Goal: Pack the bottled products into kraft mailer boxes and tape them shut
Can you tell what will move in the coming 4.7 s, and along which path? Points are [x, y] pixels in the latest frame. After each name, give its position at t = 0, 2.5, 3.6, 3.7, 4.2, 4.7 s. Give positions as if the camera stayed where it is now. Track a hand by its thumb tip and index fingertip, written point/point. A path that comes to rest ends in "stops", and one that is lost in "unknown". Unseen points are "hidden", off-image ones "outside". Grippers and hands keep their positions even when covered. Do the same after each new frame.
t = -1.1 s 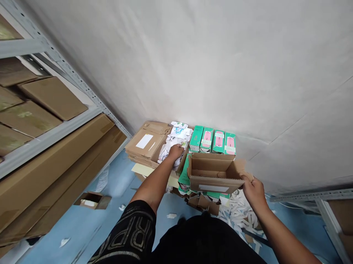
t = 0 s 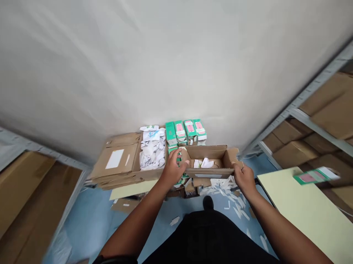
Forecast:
kraft mailer box with white label: [208, 162] [336, 206] stops
green and pink product carton: [316, 176] outside outside outside outside outside
left hand: [186, 160]/[183, 148] [331, 171]/[325, 164] [340, 192]/[330, 186] [333, 192]/[325, 185] [322, 193]/[324, 187] [317, 192]/[326, 192]

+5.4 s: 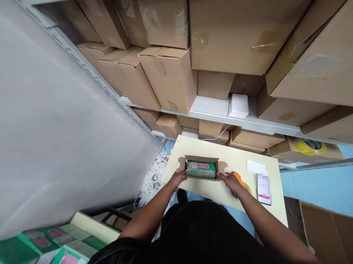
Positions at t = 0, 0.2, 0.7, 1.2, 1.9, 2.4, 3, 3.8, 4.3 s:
kraft mailer box with white label: [201, 168] [201, 167] [177, 184] [101, 262] outside outside outside outside outside
left hand: [188, 171]/[186, 167] [187, 172]/[184, 168] [163, 205]/[163, 199] outside outside outside outside outside outside
right hand: [219, 174]/[221, 176] [218, 169]/[218, 169] [194, 175]/[194, 173] [131, 230]/[136, 222] outside outside outside outside outside

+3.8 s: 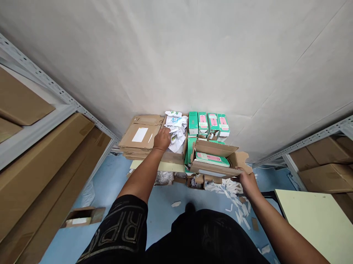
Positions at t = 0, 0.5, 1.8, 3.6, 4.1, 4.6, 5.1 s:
kraft mailer box with white label: [216, 160] [216, 160] [217, 162] outside outside outside outside
bunch of white packing paper: [173, 136] [169, 136] [180, 130] outside stops
left hand: [168, 134]/[170, 131] [173, 136]/[173, 133] [180, 137]/[178, 135] [352, 227]/[347, 223] outside outside outside
right hand: [235, 168]/[235, 168] [235, 169]/[236, 168] [236, 169]/[236, 166] outside unknown

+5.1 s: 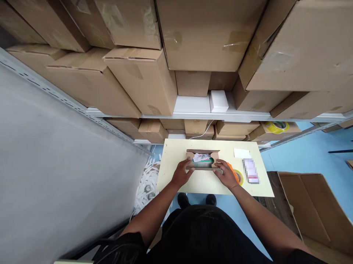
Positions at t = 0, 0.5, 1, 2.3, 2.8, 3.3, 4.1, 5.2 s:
orange and blue tape dispenser: [235, 175] [235, 175] [235, 175] [235, 175] [231, 171] [219, 163] [200, 159] [199, 159]
left hand: [193, 169]/[192, 160] [191, 158]/[191, 150] [192, 164]/[197, 159] [188, 157]/[188, 153] [192, 161]/[196, 159] [196, 159]/[198, 160] [192, 157]/[192, 157] [183, 158]/[185, 158]
right hand: [214, 170]/[214, 165] [214, 164]/[219, 156] [214, 165]/[217, 157] [222, 166]/[222, 166] [229, 179]/[230, 177] [223, 159]/[229, 167] [202, 154]/[212, 161] [200, 154]/[208, 159]

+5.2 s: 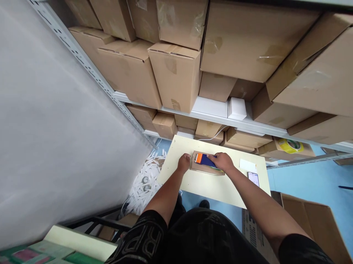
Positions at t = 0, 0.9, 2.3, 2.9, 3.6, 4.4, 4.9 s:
orange and blue tape dispenser: [206, 160] [209, 158] [239, 175] [236, 172] [237, 173] [235, 172] [246, 189]
left hand: [190, 156]/[191, 157] [198, 168]/[199, 151] [198, 168]/[199, 151] [198, 170]/[192, 157] [193, 163]/[191, 167] [214, 168]/[215, 168] [239, 176]/[237, 178]
right hand: [208, 155]/[214, 162] [206, 153]/[214, 158] [240, 166]/[240, 173] [226, 179]/[229, 169] [227, 172]/[229, 170] [234, 178]/[233, 179] [244, 195]/[242, 197]

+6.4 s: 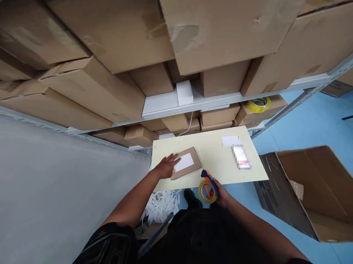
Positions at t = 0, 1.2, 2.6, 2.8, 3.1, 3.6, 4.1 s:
kraft mailer box with white label: [184, 163] [185, 161] [185, 153] [187, 153] [187, 152] stops
orange and blue tape dispenser: [208, 188] [210, 188] [213, 172] [212, 177] [211, 158] [207, 151] [213, 167]
left hand: [171, 172]/[181, 158] [194, 176]/[182, 161] [189, 164]/[182, 151] [191, 163]/[184, 151] [186, 172]/[189, 159] [189, 171]/[186, 154] [192, 169]/[186, 153]
right hand: [212, 178]/[205, 184] [213, 179]/[207, 187] [217, 166]/[211, 171] [217, 170]/[210, 172] [215, 152]/[209, 156] [209, 145]/[205, 150] [217, 161]/[211, 166]

